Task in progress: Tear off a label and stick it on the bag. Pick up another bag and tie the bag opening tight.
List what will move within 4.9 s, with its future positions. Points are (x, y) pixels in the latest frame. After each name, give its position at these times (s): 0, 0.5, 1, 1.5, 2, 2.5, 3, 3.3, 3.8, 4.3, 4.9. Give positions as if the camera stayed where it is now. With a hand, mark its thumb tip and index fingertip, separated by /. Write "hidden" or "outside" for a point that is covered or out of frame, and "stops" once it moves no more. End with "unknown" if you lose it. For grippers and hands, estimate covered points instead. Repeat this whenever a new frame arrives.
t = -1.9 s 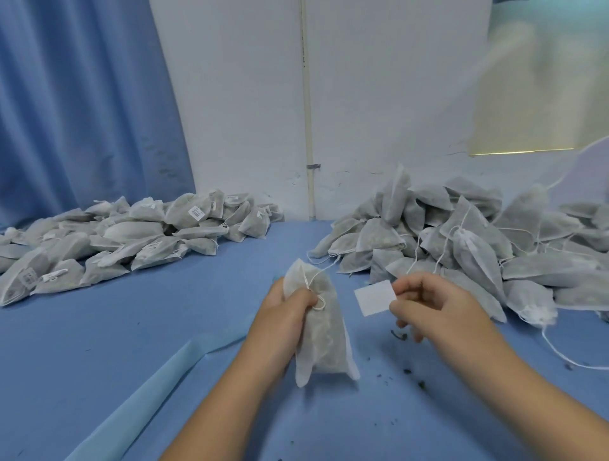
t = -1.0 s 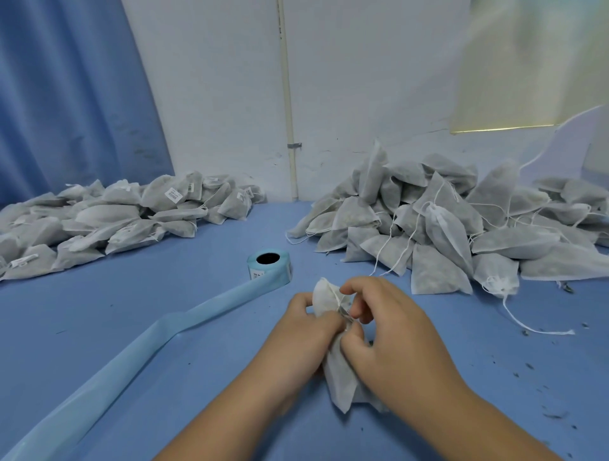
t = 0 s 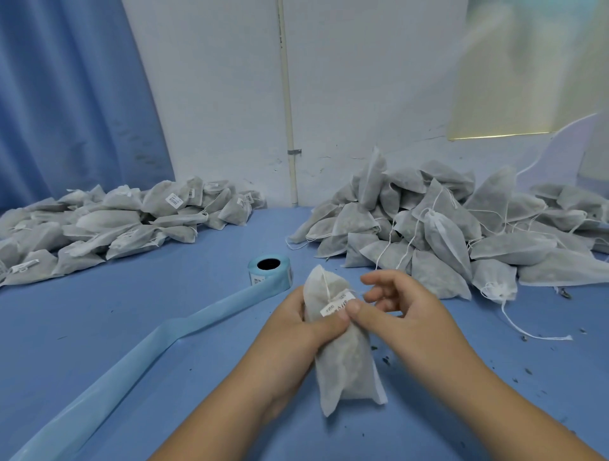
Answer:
white mesh drawstring bag: (343, 342) (362, 364) (344, 337) (266, 270) (169, 200) stops
white barcode label: (338, 304) (360, 329) (347, 302) (256, 249) (179, 207) stops
white mesh drawstring bag: (439, 276) (439, 276) (439, 276) (439, 276) (439, 276) (439, 276) (434, 269) (416, 286) (319, 323) (320, 365) (332, 357)
left hand: (354, 318)/(347, 299) (361, 353)/(362, 329) (323, 289)/(337, 298) (200, 257)/(213, 256) (168, 255)/(177, 250) (277, 283)/(284, 277) (301, 306)/(311, 303) (304, 307)/(315, 304) (340, 299)/(346, 297) (323, 347)/(355, 312) (362, 313)/(383, 319)
right hand: (343, 305)/(354, 282) (348, 305)/(346, 323) (324, 314)/(314, 320) (240, 271)/(242, 273) (182, 228)/(173, 221) (315, 266)/(299, 266) (423, 276)/(446, 275) (405, 294)/(430, 276) (306, 345)/(318, 303) (356, 300)/(351, 311) (382, 280)/(381, 295)

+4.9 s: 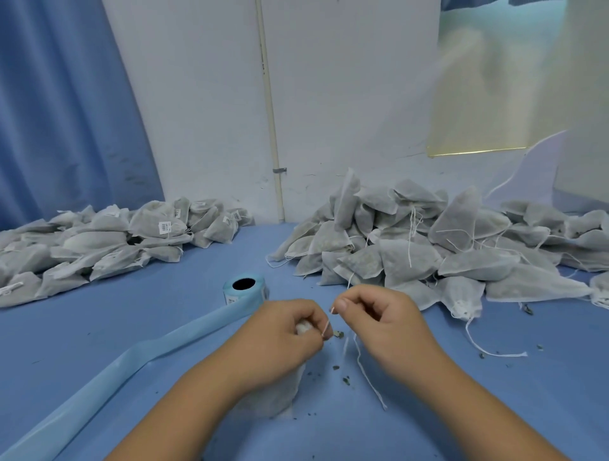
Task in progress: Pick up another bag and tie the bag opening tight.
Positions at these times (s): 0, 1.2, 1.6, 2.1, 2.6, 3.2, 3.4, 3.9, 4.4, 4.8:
white mesh drawstring bag: (281, 380) (283, 409) (270, 425) (280, 422) (279, 430) (266, 439) (269, 440) (288, 428) (286, 433) (287, 428)
left hand: (315, 336)/(334, 341) (323, 300)/(343, 297) (332, 332)/(334, 360) (306, 315)/(295, 327) (320, 331)/(310, 348) (330, 351)/(330, 353) (330, 342)/(333, 352) (329, 318)/(332, 340) (327, 321)/(329, 340) (327, 320)/(331, 332)
right hand: (335, 303)/(332, 318) (325, 317)/(325, 331) (336, 312)/(333, 326) (320, 320)/(318, 329) (322, 336)/(323, 343) (338, 348)/(335, 354) (344, 352)/(341, 356) (328, 331)/(331, 326) (335, 332)/(321, 333) (330, 334)/(328, 344)

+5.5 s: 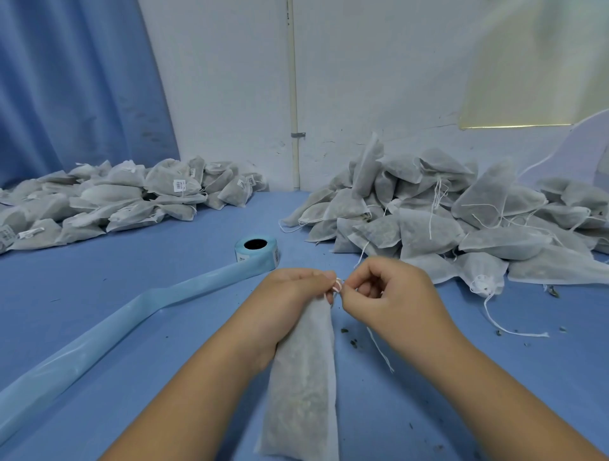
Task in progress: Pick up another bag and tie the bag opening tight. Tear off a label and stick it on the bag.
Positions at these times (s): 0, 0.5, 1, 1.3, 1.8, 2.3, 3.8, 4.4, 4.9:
white mesh drawstring bag: (303, 380) (297, 382) (283, 377) (287, 378) (292, 377) (317, 342) (219, 314) (186, 331) (188, 335)
blue label roll with trailing backing strip: (256, 252) (256, 252) (256, 252) (256, 252) (256, 252) (256, 252) (246, 252) (238, 251) (240, 252)
left hand: (343, 279)/(333, 301) (338, 273)/(338, 298) (332, 270)/(322, 292) (338, 275)/(327, 298) (344, 322)/(335, 330) (320, 285)/(310, 297) (214, 274)/(194, 276) (195, 295)/(180, 298) (195, 298)/(178, 295)
right hand: (339, 292)/(345, 299) (335, 289)/(333, 304) (365, 263)/(360, 275) (368, 265)/(373, 267) (395, 259)/(404, 263) (321, 318)/(321, 322) (282, 253)/(260, 253) (242, 265)/(261, 266) (250, 272)/(257, 276)

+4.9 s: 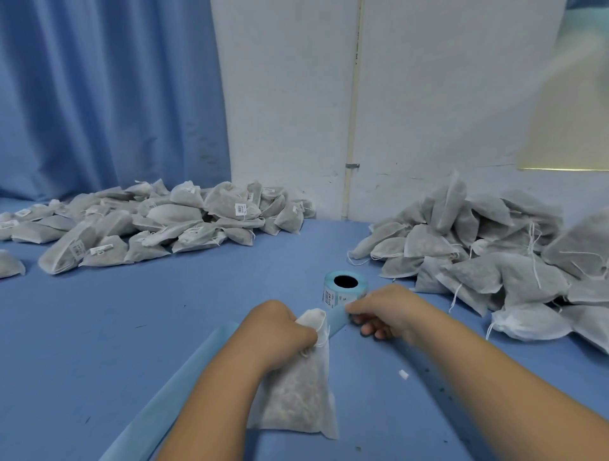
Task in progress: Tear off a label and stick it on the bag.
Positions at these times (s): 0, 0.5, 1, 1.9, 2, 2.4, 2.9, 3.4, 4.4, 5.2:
white mesh drawstring bag: (299, 380) (300, 383) (298, 380) (302, 337) (330, 341) (362, 375) (368, 377) (378, 381) (397, 388) (436, 401)
white barcode label: (349, 300) (344, 303) (347, 305) (404, 329) (421, 331) (422, 336) (424, 341) (425, 347) (422, 349) (449, 362)
left hand: (300, 337)/(287, 334) (304, 338)/(295, 338) (301, 340)/(290, 340) (312, 301)/(305, 316) (349, 304)/(347, 318) (407, 344)/(399, 344) (417, 339)/(415, 339) (442, 359)/(442, 350) (450, 361)/(451, 343) (472, 362)/(461, 365)
right hand: (346, 310)/(352, 315) (344, 309)/(347, 317) (342, 303)/(344, 318) (415, 340)/(414, 333) (436, 344)/(429, 328) (459, 363)/(449, 312) (440, 360)/(438, 300) (436, 365)/(420, 306) (445, 336)/(449, 305) (447, 320)/(465, 367)

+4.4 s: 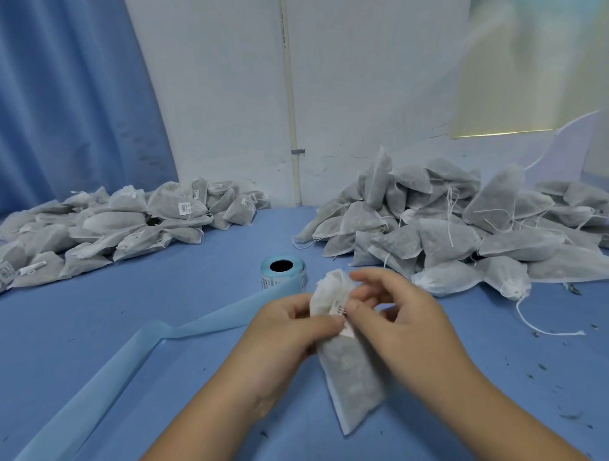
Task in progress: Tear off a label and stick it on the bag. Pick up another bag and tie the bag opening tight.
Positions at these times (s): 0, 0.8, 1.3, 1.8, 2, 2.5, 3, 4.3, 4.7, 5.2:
white mesh drawstring bag: (348, 356) (381, 362) (318, 303) (173, 176) (131, 202) stops
white barcode label: (341, 317) (366, 324) (287, 270) (223, 242) (199, 232) (145, 209) stops
white mesh drawstring bag: (447, 278) (447, 278) (447, 278) (447, 278) (447, 278) (447, 278) (440, 279) (383, 339) stops
left hand: (343, 323)/(352, 307) (358, 321)/(359, 326) (279, 267)/(284, 270) (170, 272)/(199, 264) (176, 263)/(205, 260) (279, 278)/(286, 277) (371, 303)/(383, 295) (387, 349)/(416, 331) (390, 289)/(406, 296) (420, 314)/(425, 327)
right hand: (342, 302)/(342, 273) (342, 287)/(357, 327) (259, 304)/(275, 314) (165, 171)/(182, 172) (183, 187)/(179, 179) (338, 285)/(318, 285) (434, 305)/(420, 270) (405, 295)/(404, 311) (407, 290)/(406, 307) (413, 284)/(418, 307)

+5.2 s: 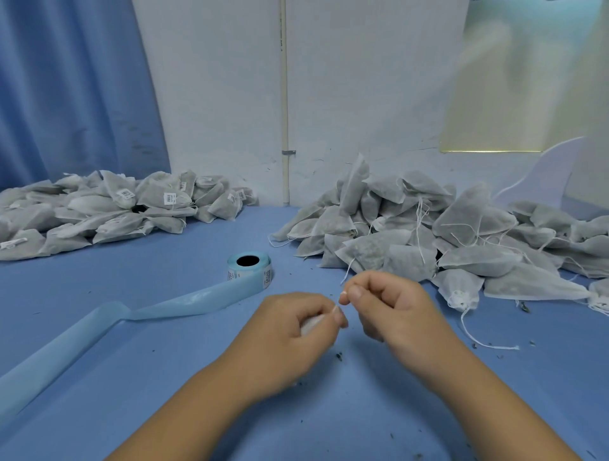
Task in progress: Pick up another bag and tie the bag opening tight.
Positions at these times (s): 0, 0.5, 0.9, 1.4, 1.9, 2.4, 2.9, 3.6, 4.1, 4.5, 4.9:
white mesh drawstring bag: (306, 337) (293, 384) (289, 393) (280, 405) (271, 409) (270, 409) (271, 407) (266, 409) (266, 404) (270, 403) (273, 403)
left hand: (344, 313)/(349, 326) (323, 297)/(320, 307) (319, 295)/(318, 315) (329, 313)/(319, 341) (332, 316)/(330, 336) (339, 322)/(327, 334) (331, 296)/(319, 323) (325, 300)/(319, 318) (330, 296)/(317, 330) (325, 291)/(323, 321) (326, 292)/(329, 316)
right hand: (342, 285)/(342, 306) (351, 285)/(344, 277) (332, 306)/(329, 319) (326, 322)/(331, 331) (338, 331)/(333, 338) (338, 331)/(335, 338) (321, 317)/(329, 302) (325, 318)/(322, 331) (322, 311)/(321, 324) (325, 314)/(321, 317) (328, 313)/(322, 321)

